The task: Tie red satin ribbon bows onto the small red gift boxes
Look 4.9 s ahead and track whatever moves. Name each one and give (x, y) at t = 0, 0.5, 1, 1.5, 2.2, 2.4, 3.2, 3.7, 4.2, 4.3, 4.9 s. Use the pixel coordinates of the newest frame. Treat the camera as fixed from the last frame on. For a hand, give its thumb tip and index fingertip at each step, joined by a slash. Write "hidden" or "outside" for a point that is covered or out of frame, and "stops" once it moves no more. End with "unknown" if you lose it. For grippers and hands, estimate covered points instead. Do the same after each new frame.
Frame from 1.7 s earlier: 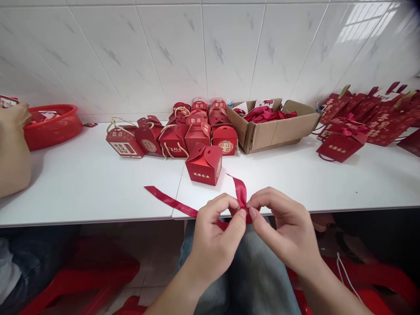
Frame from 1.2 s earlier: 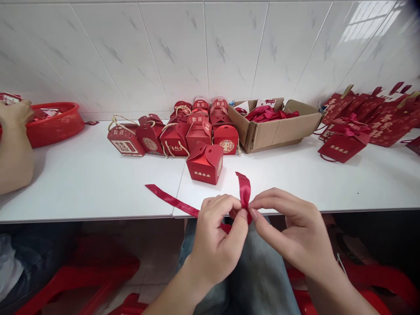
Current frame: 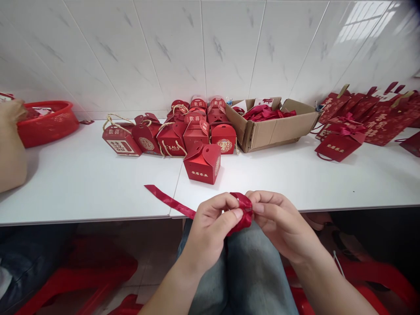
red satin ribbon: (239, 220) (237, 220) (233, 223) (230, 223) (232, 220) (233, 222) (231, 223) (230, 221) (230, 220) (231, 220) (226, 224)
left hand: (240, 209)/(237, 223) (237, 208)/(234, 221) (231, 203)/(232, 215) (229, 204)/(233, 214) (230, 204)/(231, 213) (229, 206)/(231, 215) (228, 208)/(230, 213) (229, 210)/(230, 216) (225, 208)/(227, 221) (225, 208)/(228, 221) (221, 209)/(222, 226)
right hand: (249, 205)/(251, 214) (248, 203)/(248, 213) (238, 209)/(238, 209) (238, 206)/(238, 211) (239, 206)/(238, 211) (240, 206)/(240, 213) (236, 210)/(235, 216) (236, 210)/(236, 215) (237, 207)/(234, 214) (237, 207)/(234, 214) (235, 211)/(232, 217)

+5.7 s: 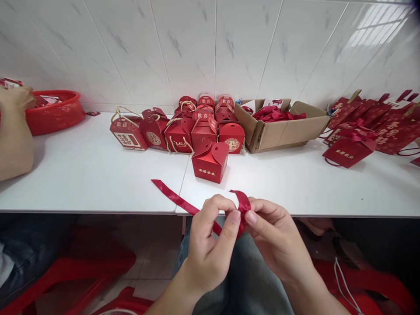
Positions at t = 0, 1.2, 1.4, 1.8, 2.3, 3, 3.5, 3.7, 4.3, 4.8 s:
red satin ribbon: (241, 222) (231, 220) (230, 227) (231, 233) (230, 232) (227, 227) (249, 241) (296, 218) (271, 232) (269, 227)
small red gift box with gold lettering: (210, 163) (210, 163) (210, 163) (210, 163) (210, 163) (210, 163) (210, 163) (210, 163) (214, 163) (229, 181)
left hand: (235, 213)/(239, 223) (230, 207)/(231, 215) (229, 208)/(229, 216) (231, 206)/(231, 213) (236, 209)/(238, 223) (237, 223)/(232, 235) (229, 266)/(228, 286) (228, 251)/(227, 256) (224, 162)/(205, 144) (237, 177)/(225, 155)
right hand: (245, 215)/(245, 216) (236, 209)/(236, 214) (237, 211)/(237, 215) (238, 207)/(238, 217) (239, 204)/(233, 206) (252, 188)/(245, 185) (307, 174)/(303, 169) (363, 165)/(374, 154) (311, 156)/(303, 170) (255, 149)/(259, 164)

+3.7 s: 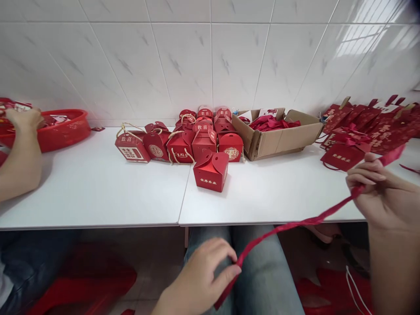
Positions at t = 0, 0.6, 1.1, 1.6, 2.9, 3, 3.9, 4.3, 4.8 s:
red satin ribbon: (299, 224) (275, 240) (272, 235) (272, 234) (258, 223) (252, 221) (250, 196) stops
small red gift box with gold lettering: (211, 173) (215, 172) (231, 190) (231, 190) (229, 190) (226, 188) (229, 195) (228, 200) (229, 199)
left hand: (234, 262)/(233, 267) (226, 171)/(207, 154) (239, 186)/(226, 164) (235, 180)/(235, 167) (224, 156)/(224, 152) (226, 169)/(225, 160) (222, 166)/(219, 162) (214, 163)/(214, 165) (219, 163)/(216, 173)
right hand: (358, 169)/(366, 158) (307, 163)/(301, 177) (254, 158)/(258, 172) (249, 172)/(266, 178) (238, 146)/(237, 153) (240, 138)/(239, 146) (237, 144)/(241, 154) (221, 164)/(227, 174) (224, 169)/(227, 178)

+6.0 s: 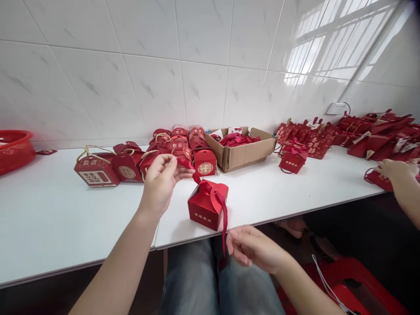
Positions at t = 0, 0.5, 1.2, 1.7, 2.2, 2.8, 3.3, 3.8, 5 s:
red satin ribbon: (219, 198) (199, 186) (209, 186) (194, 188) (202, 184) (204, 173) (204, 172) (204, 157) (200, 145)
small red gift box with gold lettering: (207, 207) (200, 208) (197, 207) (200, 207) (199, 208) (200, 210) (201, 212) (201, 210) (201, 205)
left hand: (180, 158)/(177, 160) (159, 124)/(159, 128) (182, 111)/(181, 117) (157, 109)/(158, 112) (144, 106)/(148, 107) (173, 88)/(179, 92) (180, 78)/(181, 79) (202, 89)/(200, 85) unknown
right hand: (230, 227)/(230, 251) (237, 218)/(226, 218) (233, 155)/(226, 162) (194, 201)/(201, 191) unknown

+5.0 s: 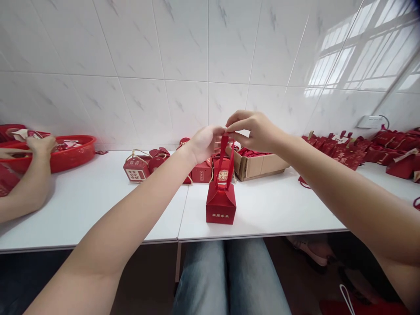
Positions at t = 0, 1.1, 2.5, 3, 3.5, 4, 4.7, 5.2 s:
red satin ribbon: (225, 153) (227, 176) (229, 195) (230, 192) (232, 186) (229, 190) (227, 193) (226, 195)
right hand: (230, 135)/(225, 139) (260, 182)/(266, 194) (239, 196)/(247, 207) (252, 189)/(244, 186) (240, 193)/(235, 189) (229, 191)/(225, 193) (228, 201)/(229, 206) (225, 193)/(224, 195)

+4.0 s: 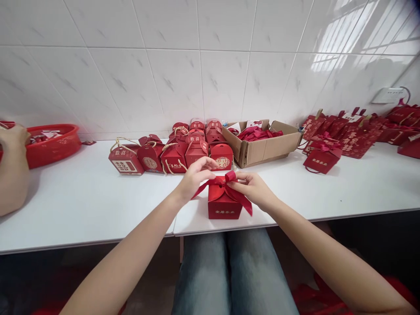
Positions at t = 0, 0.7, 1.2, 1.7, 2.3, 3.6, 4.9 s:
red satin ribbon: (226, 181) (224, 186) stops
small red gift box with gold lettering: (224, 200) (219, 206) stops
left hand: (217, 174)/(217, 170) (224, 169)/(220, 172) (220, 182)/(216, 185) (221, 187)/(220, 185) (217, 184)/(223, 186) (216, 186)/(221, 186) (215, 183)/(218, 184)
right hand: (227, 183)/(223, 184) (226, 194)/(228, 200) (222, 185)/(222, 186) (222, 185)/(220, 181) (227, 184)/(223, 188) (234, 185)/(229, 178) (227, 183)/(220, 183)

